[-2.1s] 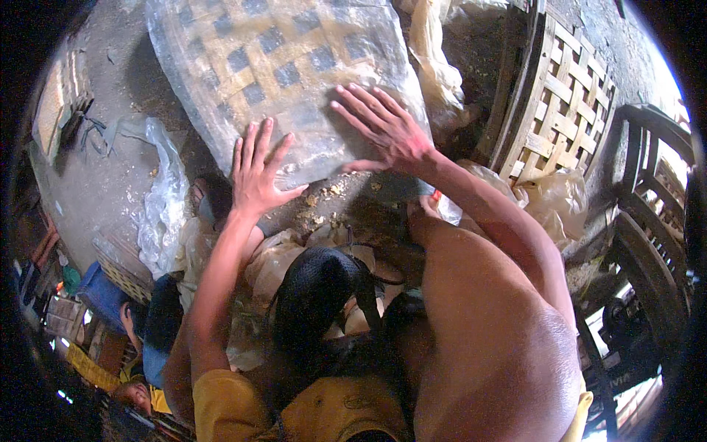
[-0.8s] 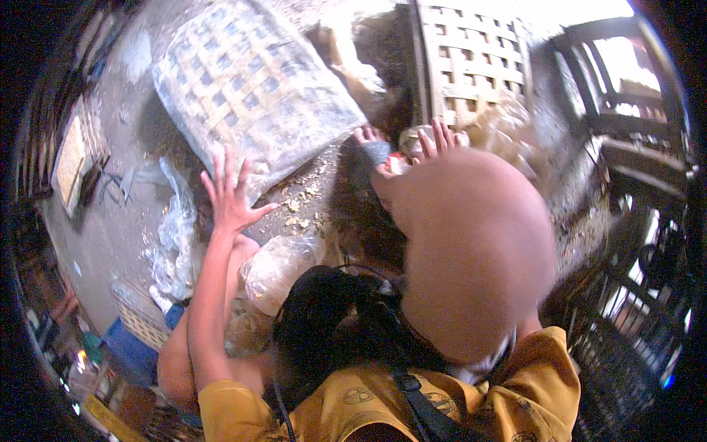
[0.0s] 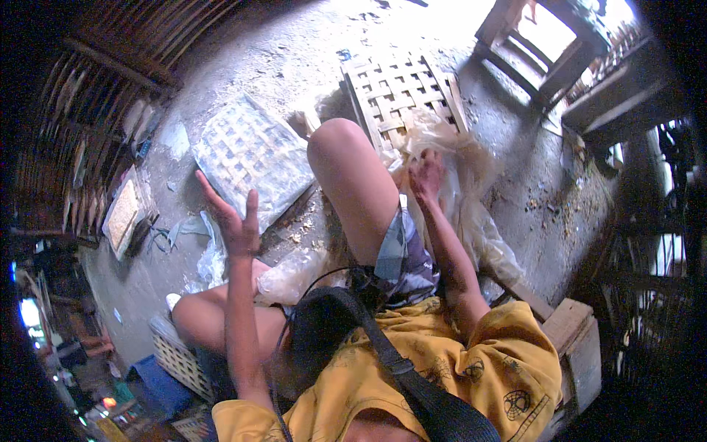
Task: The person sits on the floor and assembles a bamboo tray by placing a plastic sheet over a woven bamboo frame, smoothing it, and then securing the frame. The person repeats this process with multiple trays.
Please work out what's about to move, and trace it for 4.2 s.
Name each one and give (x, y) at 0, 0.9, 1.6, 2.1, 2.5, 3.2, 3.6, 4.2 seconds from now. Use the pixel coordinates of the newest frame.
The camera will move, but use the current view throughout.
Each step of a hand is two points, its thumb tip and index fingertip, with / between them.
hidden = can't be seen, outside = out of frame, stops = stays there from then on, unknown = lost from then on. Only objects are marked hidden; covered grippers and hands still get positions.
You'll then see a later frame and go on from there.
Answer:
woven bamboo tray: (404, 99) (404, 95) (435, 72) (434, 84) (481, 14) outside (240, 139) (231, 131)
left hand: (257, 189)/(200, 174) (219, 177)/(205, 176) (205, 151)/(193, 154) (213, 154)/(189, 152) (220, 153)/(194, 149) (189, 156)/(232, 136) (192, 197)/(193, 174) (184, 183)/(181, 160)
right hand: (412, 162)/(428, 152) (388, 147)/(396, 132) (462, 83)/(470, 67) (451, 100)/(455, 85) (510, 60)/(515, 46) (427, 34)/(443, 29) (330, 94)/(296, 85) (325, 131)/(305, 100)

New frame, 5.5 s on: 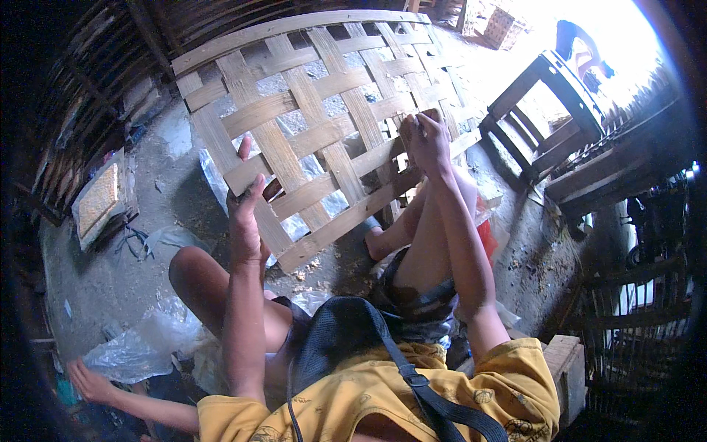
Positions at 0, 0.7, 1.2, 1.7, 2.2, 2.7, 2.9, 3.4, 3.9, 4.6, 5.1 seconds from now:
woven bamboo tray: (326, 127) (320, 124) (312, 129) (317, 128) (317, 130) (314, 139) (311, 131) (320, 127) (332, 133) (335, 136) (338, 146)
left hand: (264, 177)/(242, 140) (262, 178)/(243, 140) (254, 179)/(233, 140) (246, 179)/(228, 145) (249, 177)/(232, 144) (251, 176)/(233, 139) (254, 176)/(236, 140) (275, 180)/(263, 147) (306, 198)/(297, 165) (309, 200)/(301, 172) (293, 209)/(286, 181)
right hand: (402, 119)/(406, 123) (406, 111)/(410, 120) (408, 115)/(411, 115) (414, 141)/(412, 126) (398, 173)/(401, 166) (354, 197)/(354, 185) (354, 196)/(354, 191) (377, 107)/(380, 109) (357, 53)/(366, 49) (394, 61)/(395, 57) (437, 75)/(439, 66)

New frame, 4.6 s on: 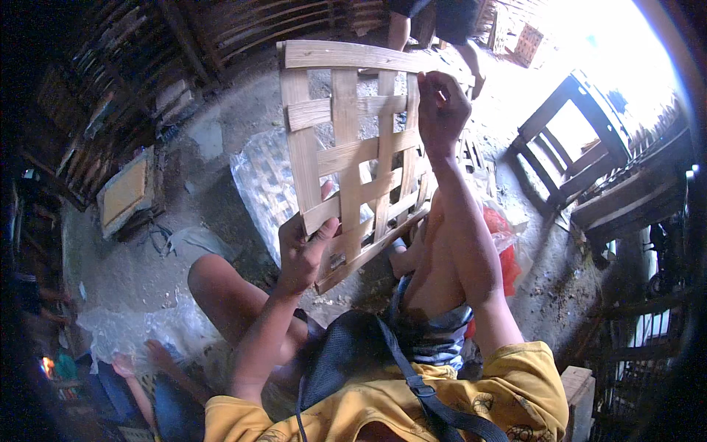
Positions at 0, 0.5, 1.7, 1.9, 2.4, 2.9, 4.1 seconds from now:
woven bamboo tray: (362, 155) (366, 164) (376, 147) (369, 146) (372, 140) (304, 157) (301, 153)
left hand: (332, 218)/(328, 189) (316, 226)/(312, 197) (364, 250)/(392, 220) (356, 250)/(370, 209) (295, 194)/(292, 196) (255, 203)/(254, 206) (258, 188)/(273, 191)
right hand: (425, 80)/(425, 76) (468, 95)/(471, 86) (384, 144)/(385, 120) (377, 151)/(378, 127) (378, 149)/(377, 128) (383, 125)/(385, 122) (333, 201)/(320, 246)

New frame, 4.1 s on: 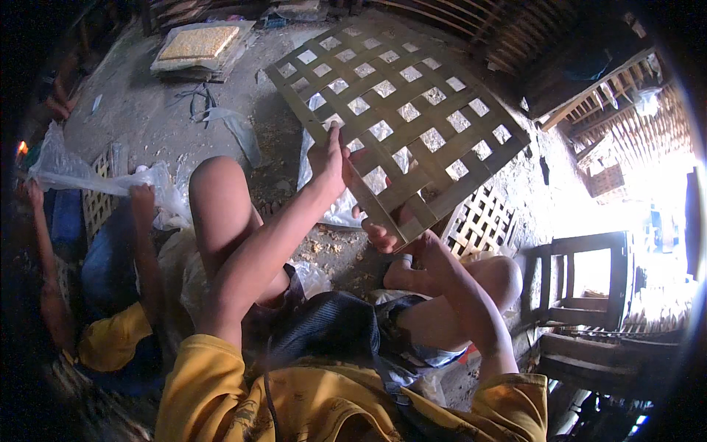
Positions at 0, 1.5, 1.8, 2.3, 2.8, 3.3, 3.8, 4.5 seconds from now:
woven bamboo tray: (395, 122) (351, 138) (357, 140) (354, 140) (361, 139) (357, 141) (364, 138) (364, 138)
left hand: (339, 122)/(349, 134) (299, 159)/(292, 166) (301, 161)/(293, 166) (301, 171)/(286, 163) (318, 193)/(312, 163) (321, 216)/(317, 176) (321, 195)/(313, 165) (345, 189)/(346, 155)
right hand: (401, 182)/(362, 211) (402, 176)/(401, 193) (402, 177)/(401, 192) (400, 178)/(400, 192) (386, 182)/(403, 171) (362, 193)/(379, 176) (498, 160)/(498, 154) (459, 300)/(461, 306)

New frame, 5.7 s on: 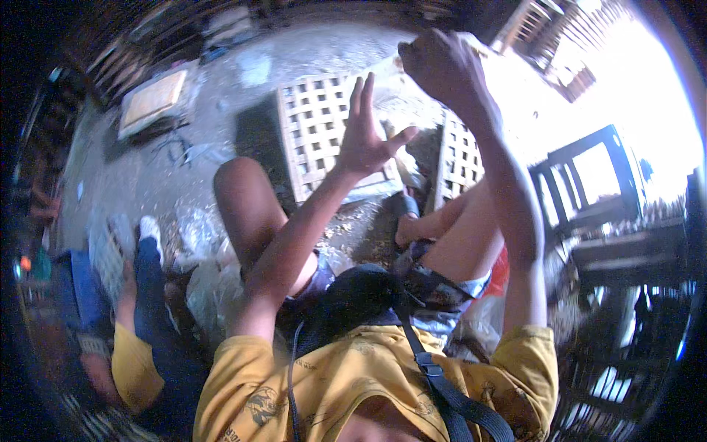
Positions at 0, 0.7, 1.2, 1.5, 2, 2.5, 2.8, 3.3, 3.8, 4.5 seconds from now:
translucent beige plastic sheet: (425, 94) (396, 148) (372, 152) (337, 153) (307, 171) (390, 146) (383, 166) (390, 171) (394, 160) (387, 145)
left hand: (415, 130)/(367, 74) (338, 138)/(341, 131) (330, 150)/(341, 138) (317, 146)/(325, 133) (319, 152)/(335, 134) (332, 213)/(332, 198) (365, 193)/(353, 155) (373, 145)/(375, 148) (381, 172)/(381, 173) (377, 175)/(378, 181)
right hand: (404, 49)/(417, 50) (374, 81)/(381, 95) (434, 110)/(447, 112) (423, 140)/(420, 117) (399, 122)/(395, 112) (434, 108)/(431, 104) (385, 135)/(383, 135) (372, 137)/(372, 142) (373, 124)/(378, 131) (383, 105)/(377, 96)

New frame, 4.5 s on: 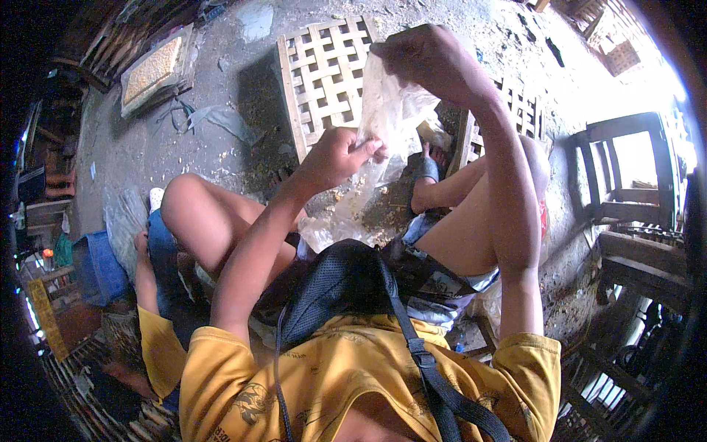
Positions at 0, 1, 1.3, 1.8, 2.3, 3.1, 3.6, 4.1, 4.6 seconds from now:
translucent beige plastic sheet: (389, 110) (419, 102) (403, 89) (436, 108) (444, 123) (432, 119) (422, 113) (376, 159) (399, 129)
left hand: (378, 145)/(381, 150) (390, 189)/(380, 171) (396, 144)/(389, 130) (388, 162)/(388, 165) (384, 200)/(385, 184) (390, 195)/(389, 191) (350, 220)/(356, 197) (378, 132)/(381, 131) (379, 166)/(381, 167)
right hand: (379, 61)/(372, 51) outside/(474, 17) outside/(444, 14) (541, 1)/(528, 15) (555, 17)/(548, 29) outside/(520, 22) (487, 3)/(485, 24) (371, 76)/(377, 74) (401, 41)/(413, 47)

